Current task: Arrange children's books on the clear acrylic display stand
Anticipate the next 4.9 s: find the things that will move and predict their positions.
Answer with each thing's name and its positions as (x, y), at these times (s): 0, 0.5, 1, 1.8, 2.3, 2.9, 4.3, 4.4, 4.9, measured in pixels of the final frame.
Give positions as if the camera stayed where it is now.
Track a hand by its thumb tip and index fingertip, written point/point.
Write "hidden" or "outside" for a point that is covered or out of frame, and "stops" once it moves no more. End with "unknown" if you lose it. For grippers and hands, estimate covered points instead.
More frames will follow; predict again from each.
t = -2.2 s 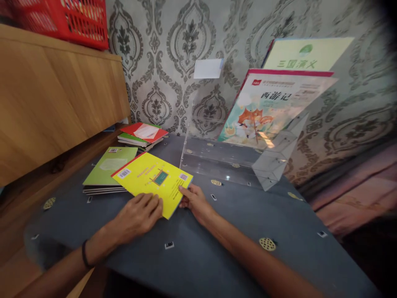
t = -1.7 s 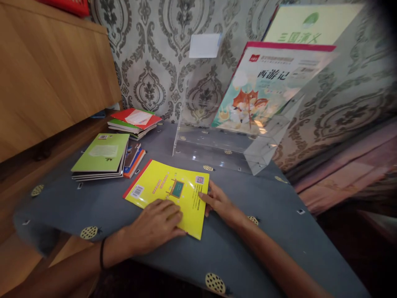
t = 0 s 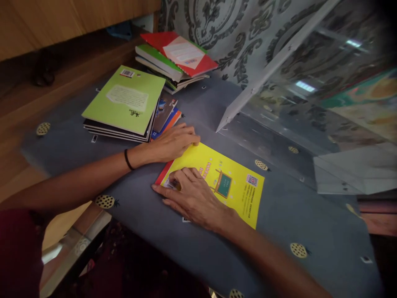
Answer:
left hand: (189, 142)/(195, 147) (190, 142)/(195, 147) (190, 142)/(194, 146) (158, 178)/(167, 178) (158, 177)/(166, 177) (165, 174)/(173, 175) (186, 149)/(193, 146) stops
right hand: (160, 199)/(151, 185) (161, 194)/(154, 181) (160, 194)/(155, 175) (166, 183)/(164, 171) (171, 174)/(165, 163) (174, 171)/(169, 153) (195, 165)/(198, 146) (199, 170)/(204, 150) (243, 188)/(242, 170)

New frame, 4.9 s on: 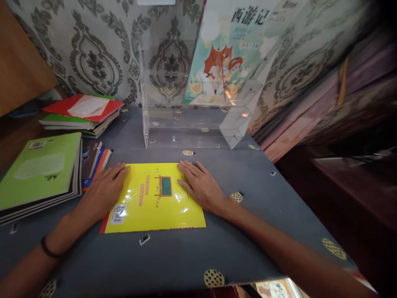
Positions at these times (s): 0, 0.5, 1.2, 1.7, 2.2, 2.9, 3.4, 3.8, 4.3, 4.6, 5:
yellow math workbook: (156, 195) (156, 195) (156, 195) (156, 195) (158, 168) (166, 193) (163, 204) stops
left hand: (119, 180)/(129, 170) (162, 175)/(165, 169) (174, 201)/(173, 185) (158, 225)/(172, 209) (144, 169)/(146, 171) (141, 176)/(128, 176) (126, 182)/(126, 188) (130, 177)/(137, 172) (128, 178)/(137, 175) (130, 175)/(137, 173) (131, 175)/(136, 170)
right hand: (177, 180)/(174, 167) (185, 175)/(177, 167) (191, 170)/(184, 168) (188, 173)/(181, 172) (196, 170)/(189, 170) (200, 177)/(186, 173) (180, 188)/(186, 184) (157, 183)/(154, 173) (124, 190)/(126, 164) (139, 179)/(138, 161) (172, 173)/(168, 160)

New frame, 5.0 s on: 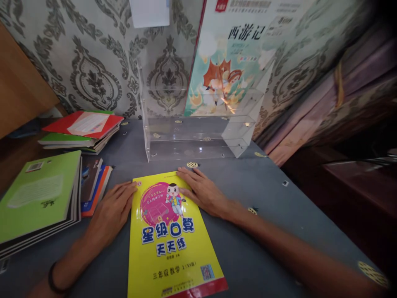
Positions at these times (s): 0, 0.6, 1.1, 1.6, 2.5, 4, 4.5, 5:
left hand: (133, 196)/(139, 189) (167, 189)/(168, 182) (180, 182)/(190, 176) (176, 179)/(186, 175) (183, 185)/(186, 181) (207, 254)/(210, 244) (218, 297)/(223, 283) outside/(224, 288)
right hand: (176, 190)/(171, 175) (188, 179)/(177, 171) (197, 171)/(186, 166) (193, 192)/(185, 191) (198, 206)/(188, 203) (202, 202)/(191, 197) stops

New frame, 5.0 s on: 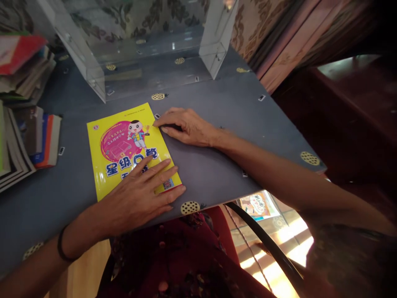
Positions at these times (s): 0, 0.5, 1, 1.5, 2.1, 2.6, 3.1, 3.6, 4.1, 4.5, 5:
yellow math workbook: (131, 159) (131, 159) (131, 159) (128, 162) (118, 149) (81, 128) (30, 100) hidden hidden hidden hidden
left hand: (168, 202)/(182, 189) (161, 217)/(173, 201) (104, 182)/(107, 164) (71, 159)/(84, 145) (45, 139)/(78, 122) outside/(34, 100) outside unknown
right hand: (162, 128)/(151, 128) (150, 171)/(135, 157) (155, 184)/(140, 161) (150, 168)/(140, 149) (145, 131)/(141, 118) (84, 62)/(117, 81) (31, 7)/(62, 12) unknown

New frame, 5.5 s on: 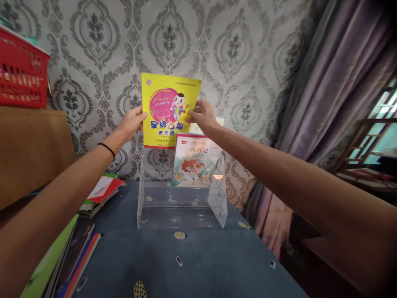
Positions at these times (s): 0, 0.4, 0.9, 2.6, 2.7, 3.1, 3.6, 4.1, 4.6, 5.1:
yellow math workbook: (169, 113) (172, 115) (170, 124) (166, 139) (166, 139) (165, 139) (166, 138) (165, 138) (166, 136) (168, 136)
left hand: (150, 116)/(152, 116) (154, 153)/(154, 153) (152, 154)/(150, 156) (149, 147)/(150, 148) (148, 147)/(149, 148) (150, 148)/(150, 148) (148, 148)/(150, 148) (147, 150)/(150, 147) (138, 147)/(137, 147) (109, 203)/(108, 191)
right hand: (185, 110)/(187, 104) (187, 111)/(189, 105) (185, 120)/(186, 112) unknown

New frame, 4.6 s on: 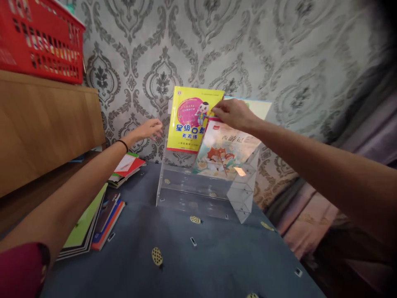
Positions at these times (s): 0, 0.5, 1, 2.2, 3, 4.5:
red book with white text panel: (127, 164) (127, 164) (117, 164) (157, 273) (148, 262) (155, 271)
left hand: (163, 129)/(162, 130) (132, 179)/(131, 168) (122, 176)/(128, 176) (126, 259)/(138, 248) (124, 227)/(138, 225) (123, 220)/(134, 212)
right hand: (212, 111)/(211, 115) (191, 142)/(185, 142) (163, 210)/(156, 208) (181, 263)/(183, 263) outside (124, 245)/(123, 232)

